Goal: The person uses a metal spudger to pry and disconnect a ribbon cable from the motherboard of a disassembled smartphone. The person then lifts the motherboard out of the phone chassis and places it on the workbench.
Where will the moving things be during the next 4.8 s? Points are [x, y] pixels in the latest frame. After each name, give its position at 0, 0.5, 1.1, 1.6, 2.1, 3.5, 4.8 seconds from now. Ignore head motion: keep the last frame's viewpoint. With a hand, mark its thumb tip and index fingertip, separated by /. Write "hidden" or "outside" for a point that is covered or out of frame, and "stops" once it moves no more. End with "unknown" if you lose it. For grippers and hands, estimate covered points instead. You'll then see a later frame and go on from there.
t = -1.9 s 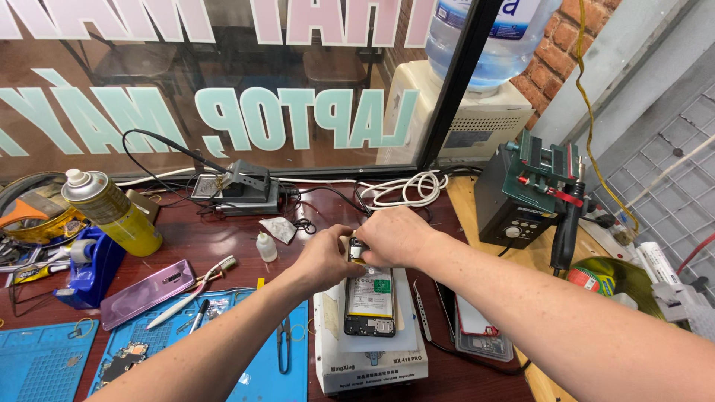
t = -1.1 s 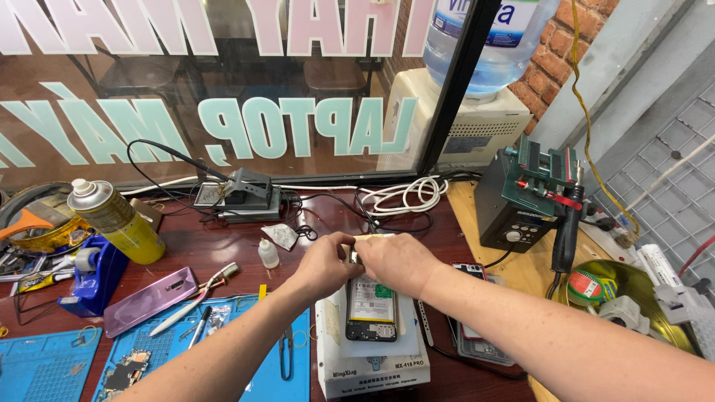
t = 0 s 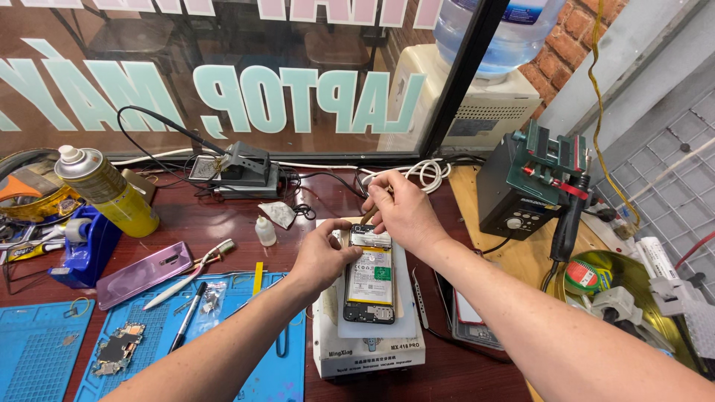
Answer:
thin brass-handled screwdriver: [370, 213] [359, 223] hidden hidden hidden [411, 187] hidden
left hand: [359, 251]/[351, 228] [357, 252]/[349, 232] [352, 242]/[350, 235] [353, 242]/[352, 238] [355, 242]/[353, 238] [347, 233]/[351, 230] [354, 247]/[350, 231]
right hand: [373, 188]/[369, 191] [350, 204]/[356, 199] [352, 212]/[348, 208] [350, 214]/[341, 208] [357, 211]/[347, 199] [408, 193]/[399, 175] [386, 250]/[392, 244]

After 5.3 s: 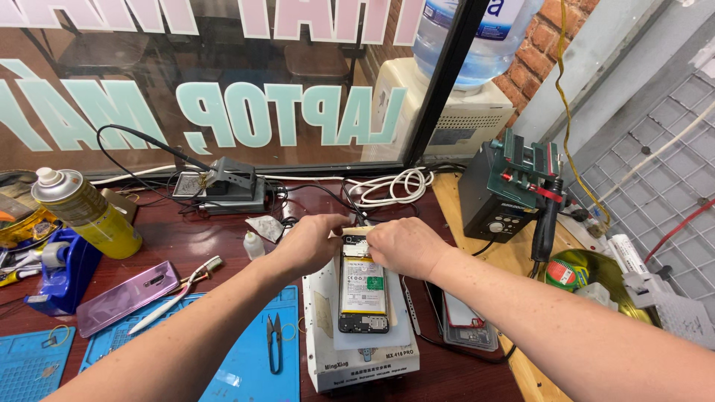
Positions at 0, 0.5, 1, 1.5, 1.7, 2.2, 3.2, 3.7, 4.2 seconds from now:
thin brass-handled screwdriver: hidden hidden hidden hidden [398, 212] [384, 222] [365, 222] [359, 227] hidden
left hand: [341, 241]/[350, 218] [354, 271]/[340, 210] [356, 271]/[338, 210] [353, 258]/[341, 215] [351, 254]/[341, 217] [351, 250]/[342, 229] [351, 251]/[341, 228] [359, 246]/[353, 232] [361, 252]/[355, 242]
right hand: [370, 250]/[382, 249] [360, 254]/[365, 244] [354, 255]/[350, 244] [377, 228]/[373, 215] [406, 199]/[399, 201] [385, 210]/[389, 198] [361, 212]/[362, 200] [355, 214]/[367, 209] [357, 219]/[342, 208]

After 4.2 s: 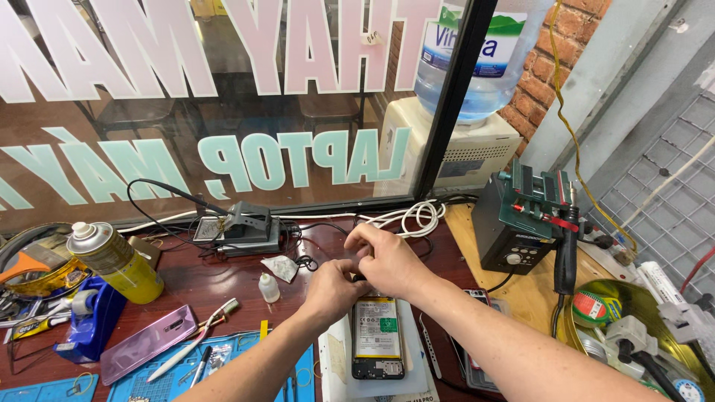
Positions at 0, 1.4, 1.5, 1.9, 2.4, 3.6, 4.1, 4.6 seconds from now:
left hand: [370, 289]/[365, 278] [328, 259]/[322, 263] [311, 269]/[307, 272] [328, 291]/[323, 293] [336, 294]/[333, 294] [375, 293]/[367, 273] [373, 287]/[368, 273] [372, 285]/[371, 271]
right hand: [364, 257]/[349, 246] [402, 241]/[394, 228] [404, 243]/[398, 231] [399, 249]/[393, 236] [375, 256]/[383, 249] [379, 254]/[374, 243] [390, 252]/[378, 239] [395, 253]/[389, 238]

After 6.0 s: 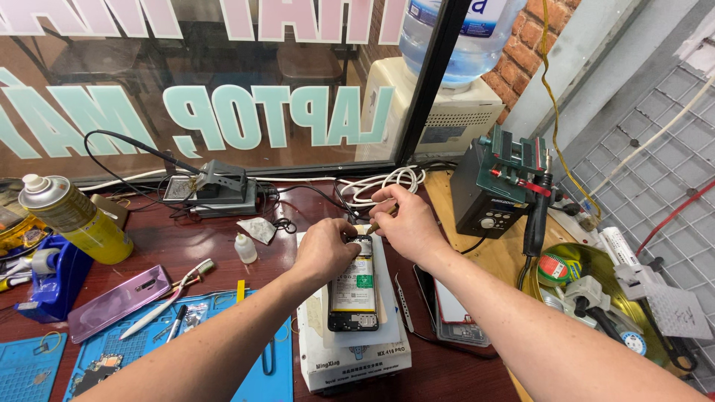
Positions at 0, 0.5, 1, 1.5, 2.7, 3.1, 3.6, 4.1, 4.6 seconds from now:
thin brass-handled screwdriver: [377, 224] [372, 223] [373, 224] [368, 224] [363, 232] hidden hidden hidden hidden
left hand: [356, 249]/[352, 234] [357, 248]/[352, 234] [356, 248]/[352, 234] [355, 250]/[351, 234] [338, 254]/[332, 233] [339, 252]/[331, 245] stops
right hand: [378, 213]/[373, 200] [370, 213]/[369, 203] [371, 215]/[366, 202] [372, 213]/[365, 198] [363, 228]/[356, 216] [366, 231]/[352, 223] [375, 225]/[368, 221] [366, 230]/[356, 219] [376, 225]/[368, 210]

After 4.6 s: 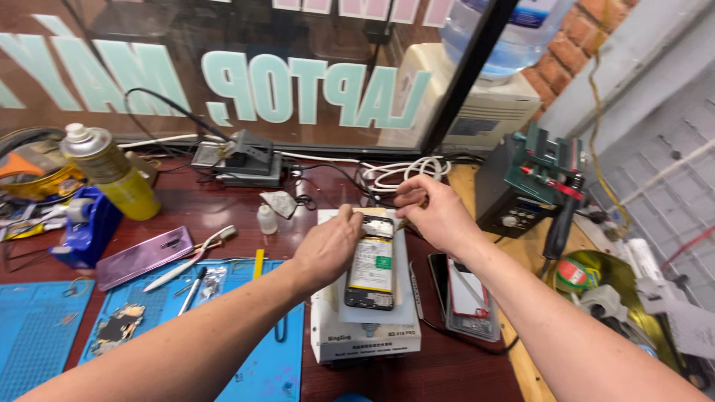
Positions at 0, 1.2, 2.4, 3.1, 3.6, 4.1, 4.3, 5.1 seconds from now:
black and silver motherboard cover plate: [378, 227] [354, 198] [296, 250] [248, 327] hidden hidden hidden hidden
left hand: [362, 232]/[355, 228] [339, 198]/[340, 199] [289, 241]/[295, 232] [313, 244]/[312, 236] [372, 256]/[371, 234] [371, 255]/[360, 219] [372, 256]/[356, 209] [371, 254]/[355, 206]
right hand: [406, 208]/[399, 193] [404, 243]/[406, 239] [340, 227]/[329, 226] [401, 230]/[397, 218] [397, 239]/[388, 219] [390, 240]/[379, 219] [392, 237]/[380, 219] [381, 240]/[372, 221]

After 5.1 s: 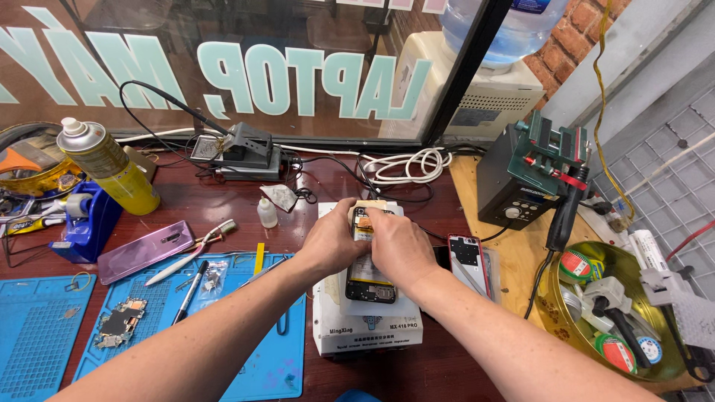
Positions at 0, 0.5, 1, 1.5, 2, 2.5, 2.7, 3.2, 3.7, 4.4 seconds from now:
thin brass-handled screwdriver: hidden hidden hidden hidden hidden [433, 246] [420, 225] [419, 271] [439, 283] [439, 283]
curved metal tweezers: [420, 286] [420, 286] [420, 286] [420, 286] [420, 286] [420, 286] [420, 286] [420, 286] [427, 193] [385, 225]
right hand: [380, 234]/[371, 215] [387, 218]/[383, 202] [385, 229]/[389, 208] [410, 213]/[402, 209] [394, 205]/[393, 194] [414, 200]/[409, 208] [423, 237]/[428, 217] [418, 280]/[425, 270] [421, 214]/[422, 209] [387, 238]/[389, 234]

